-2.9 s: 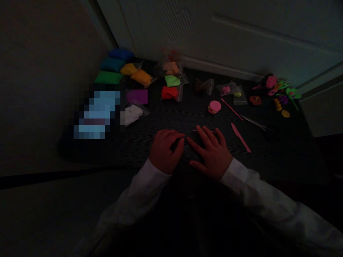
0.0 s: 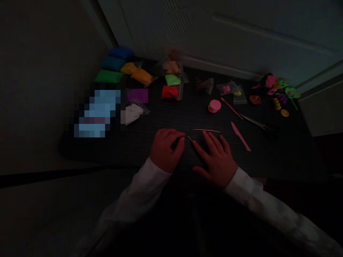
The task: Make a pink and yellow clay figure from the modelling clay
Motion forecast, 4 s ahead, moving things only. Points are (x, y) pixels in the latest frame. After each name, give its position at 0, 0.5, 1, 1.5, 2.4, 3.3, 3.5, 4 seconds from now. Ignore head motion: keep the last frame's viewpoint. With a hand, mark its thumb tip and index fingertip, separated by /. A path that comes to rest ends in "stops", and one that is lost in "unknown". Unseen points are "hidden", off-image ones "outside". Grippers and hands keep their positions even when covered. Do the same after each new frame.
thin yellow clay strand: (191, 140) (197, 142) (193, 146) (199, 147) (204, 140) (205, 135) stops
left hand: (184, 139)/(185, 135) (184, 139)/(185, 135) (184, 139)/(185, 135) (188, 141)/(192, 135) (193, 137)/(194, 136) (192, 133)/(195, 133) stops
right hand: (193, 168)/(193, 142) (203, 176)/(203, 151) (202, 179)/(199, 154) (209, 163)/(210, 155) (218, 146)/(217, 142) (218, 141)/(216, 136) stops

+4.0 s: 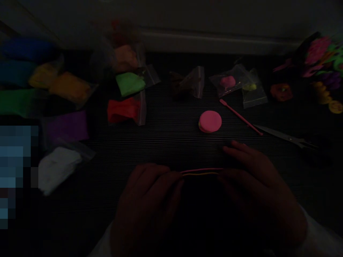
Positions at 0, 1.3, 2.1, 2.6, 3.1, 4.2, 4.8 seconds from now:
left hand: (178, 183)/(181, 175) (189, 174)/(194, 171) (185, 176)/(191, 172) (176, 177)/(181, 170) (180, 189)/(193, 174) (179, 193)/(192, 173) (172, 191)/(179, 168)
right hand: (226, 181)/(221, 174) (203, 176)/(198, 171) (211, 175)/(205, 170) (219, 177)/(214, 169) (227, 189)/(218, 173) (223, 198)/(214, 173) (226, 191)/(218, 169)

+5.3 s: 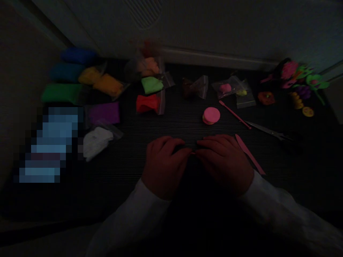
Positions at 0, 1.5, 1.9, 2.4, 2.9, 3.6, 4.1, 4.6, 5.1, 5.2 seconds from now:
thin yellow clay strand: (193, 153) outside outside outside (232, 256) outside outside outside outside outside
thin pink clay strand: (193, 152) outside outside (233, 256) (232, 254) outside outside outside outside outside
left hand: (187, 155)/(190, 151) outside outside outside outside/(232, 253) outside/(230, 256) outside outside outside outside

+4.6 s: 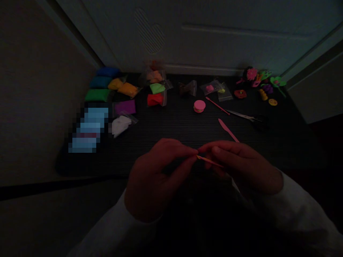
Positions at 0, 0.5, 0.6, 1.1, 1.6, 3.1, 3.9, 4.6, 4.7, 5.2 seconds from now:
thin yellow clay strand: (206, 161) (202, 160) (201, 160) (201, 159) (206, 160) (205, 157) (198, 140) (194, 133) stops
thin pink clay strand: (207, 160) (202, 160) (201, 159) (201, 159) (208, 161) (207, 157) (199, 140) (195, 133) stops
left hand: (190, 160)/(196, 155) (190, 163)/(197, 157) (190, 163)/(197, 157) (188, 163)/(195, 156) (189, 163)/(195, 157) (188, 162)/(189, 156) (187, 146)/(189, 141) (185, 137)/(187, 135) stops
right hand: (211, 149)/(200, 153) (205, 157)/(205, 171) (205, 159)/(204, 169) (205, 166)/(204, 164) (205, 170)/(205, 160) (211, 163)/(206, 144) (202, 143)/(197, 131) (199, 135)/(194, 128) (199, 135)/(193, 129) (200, 136)/(193, 132)

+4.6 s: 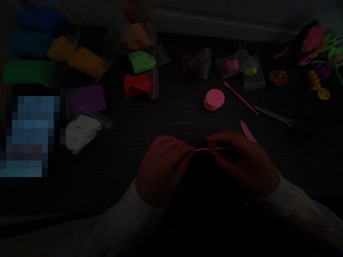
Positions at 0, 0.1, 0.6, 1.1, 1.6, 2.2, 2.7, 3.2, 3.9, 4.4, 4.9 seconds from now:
thin yellow clay strand: (205, 149) (204, 148) (201, 148) (207, 145) (207, 143) (198, 148) (198, 148) (201, 148) (210, 175) (212, 196) (210, 194)
thin pink clay strand: (206, 148) (205, 148) (202, 147) (207, 144) (207, 143) (198, 148) (198, 147) (201, 148) (210, 175) (212, 195) (210, 193)
left hand: (191, 155)/(194, 149) (191, 154)/(193, 148) (190, 153)/(191, 146) (189, 153)/(191, 146) (189, 154)/(192, 147) (189, 152)/(192, 148) (189, 153)/(191, 148) (190, 156)/(196, 150) (196, 184)/(204, 175) (197, 208)/(205, 194) (197, 204)/(203, 189)
right hand: (214, 154)/(206, 141) (213, 152)/(205, 142) (212, 151)/(202, 144) (252, 144)/(255, 135) (246, 142)/(250, 136) (207, 150)/(201, 140) (209, 150)/(204, 145) (210, 153)/(202, 142) (218, 175)/(218, 188) (224, 200)/(216, 199) (221, 199)/(214, 194)

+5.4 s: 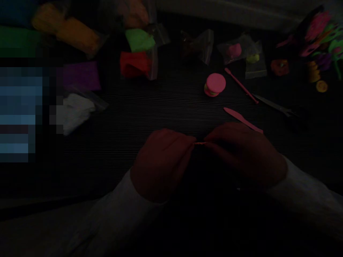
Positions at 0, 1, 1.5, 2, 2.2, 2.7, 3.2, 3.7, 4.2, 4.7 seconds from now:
thin yellow clay strand: (200, 143) (201, 136) (202, 136) (202, 135) (209, 131) (210, 131) (207, 132) (210, 130) stops
thin pink clay strand: (200, 143) (201, 136) (202, 136) (202, 135) (209, 130) (210, 129) (207, 131) (210, 128) stops
pink plastic clay knife: (243, 120) (243, 120) (243, 120) (243, 120) (243, 120) (241, 119) (220, 135) (212, 139) (209, 138) (211, 135)
left hand: (192, 150)/(196, 141) (198, 142)/(197, 137) (198, 140)/(197, 137) (198, 141)/(196, 138) (198, 140)/(197, 137) (199, 140)/(198, 137) (198, 140)/(197, 137) (199, 140)/(198, 137) (199, 141)/(197, 136) (196, 144)/(196, 134)
right hand: (209, 146)/(204, 143) (210, 138)/(204, 133) (209, 139)/(206, 135) (213, 140)/(207, 131) (239, 132)/(241, 112) (242, 133)/(246, 128) (224, 148)/(225, 152) (219, 152)/(225, 158) (216, 152)/(223, 157) (217, 148)/(222, 154)

